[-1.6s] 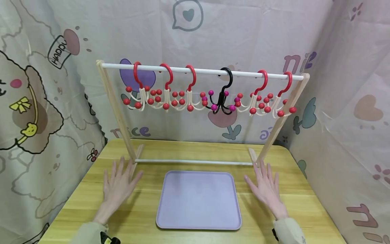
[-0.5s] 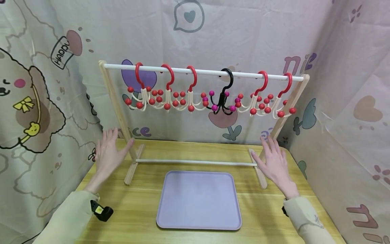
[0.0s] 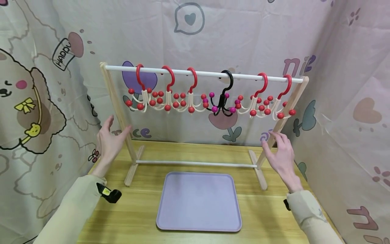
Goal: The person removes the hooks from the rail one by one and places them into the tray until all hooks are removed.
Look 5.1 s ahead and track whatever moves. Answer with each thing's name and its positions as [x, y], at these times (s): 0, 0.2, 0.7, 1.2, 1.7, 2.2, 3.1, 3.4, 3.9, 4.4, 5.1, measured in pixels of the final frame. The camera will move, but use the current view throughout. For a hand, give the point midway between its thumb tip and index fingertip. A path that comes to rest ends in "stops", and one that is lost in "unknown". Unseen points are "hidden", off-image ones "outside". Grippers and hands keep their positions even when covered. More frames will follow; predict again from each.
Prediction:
red and cream multi-prong hook: [277, 104] [277, 104] [277, 104] [277, 104] [277, 104] [277, 104] [276, 103] [277, 102] [278, 101] [279, 99] [280, 96]
left hand: [115, 120] [114, 116] [111, 112] stops
right hand: [265, 138] [270, 136] [281, 119] [286, 97] [284, 90] [283, 89] [282, 88] [283, 88] [285, 86] stops

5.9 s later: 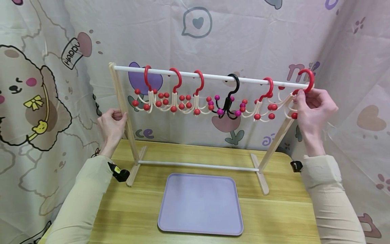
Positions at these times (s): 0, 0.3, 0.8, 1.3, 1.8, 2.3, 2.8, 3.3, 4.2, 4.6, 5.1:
red and cream multi-prong hook: [290, 99] [293, 100] [297, 101] [295, 103] [282, 119] [252, 143] [228, 158] [209, 167] [185, 179] [180, 181] [179, 182]
right hand: [302, 87] [305, 85] [312, 84] [314, 85] [295, 103] [259, 133] [231, 150] [211, 160] [185, 173] [180, 175] [179, 177]

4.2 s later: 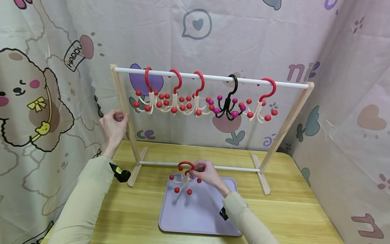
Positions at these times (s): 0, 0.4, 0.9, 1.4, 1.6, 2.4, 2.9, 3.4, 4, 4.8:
right hand: [185, 173] [180, 176] [180, 177] [179, 177] [179, 176] [184, 169] [194, 155] [203, 144] [217, 134] [245, 116]

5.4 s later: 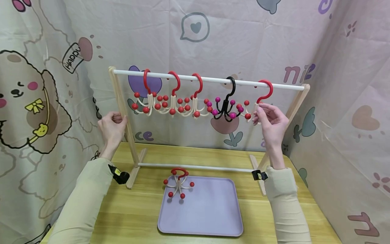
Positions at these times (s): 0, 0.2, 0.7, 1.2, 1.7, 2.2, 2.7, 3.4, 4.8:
red and cream multi-prong hook: [256, 108] [256, 108] [256, 108] [256, 108] [257, 108] [258, 106] [261, 104] [265, 114] [215, 172]
right hand: [257, 106] [262, 103] [268, 96] [267, 94] [264, 93] [267, 94] [272, 92] [275, 107] [219, 165]

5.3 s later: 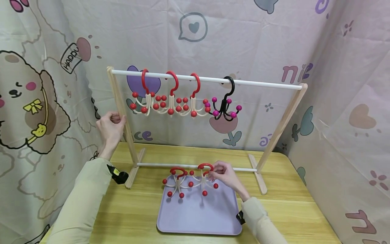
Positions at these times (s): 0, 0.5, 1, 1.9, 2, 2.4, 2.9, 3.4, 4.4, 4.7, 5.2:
right hand: [206, 174] [203, 179] [202, 180] [205, 175] [206, 172] [214, 158] [230, 135] [236, 116] [227, 92] stops

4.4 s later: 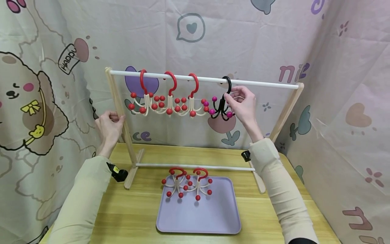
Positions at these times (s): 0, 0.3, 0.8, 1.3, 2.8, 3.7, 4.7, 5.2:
black hook with magenta balls: [222, 104] [222, 104] [223, 104] [227, 100] [232, 131] [226, 165] [226, 179] [224, 182]
right hand: [225, 92] [224, 92] [225, 92] [231, 90] [239, 127] [231, 161] [229, 175] [227, 178]

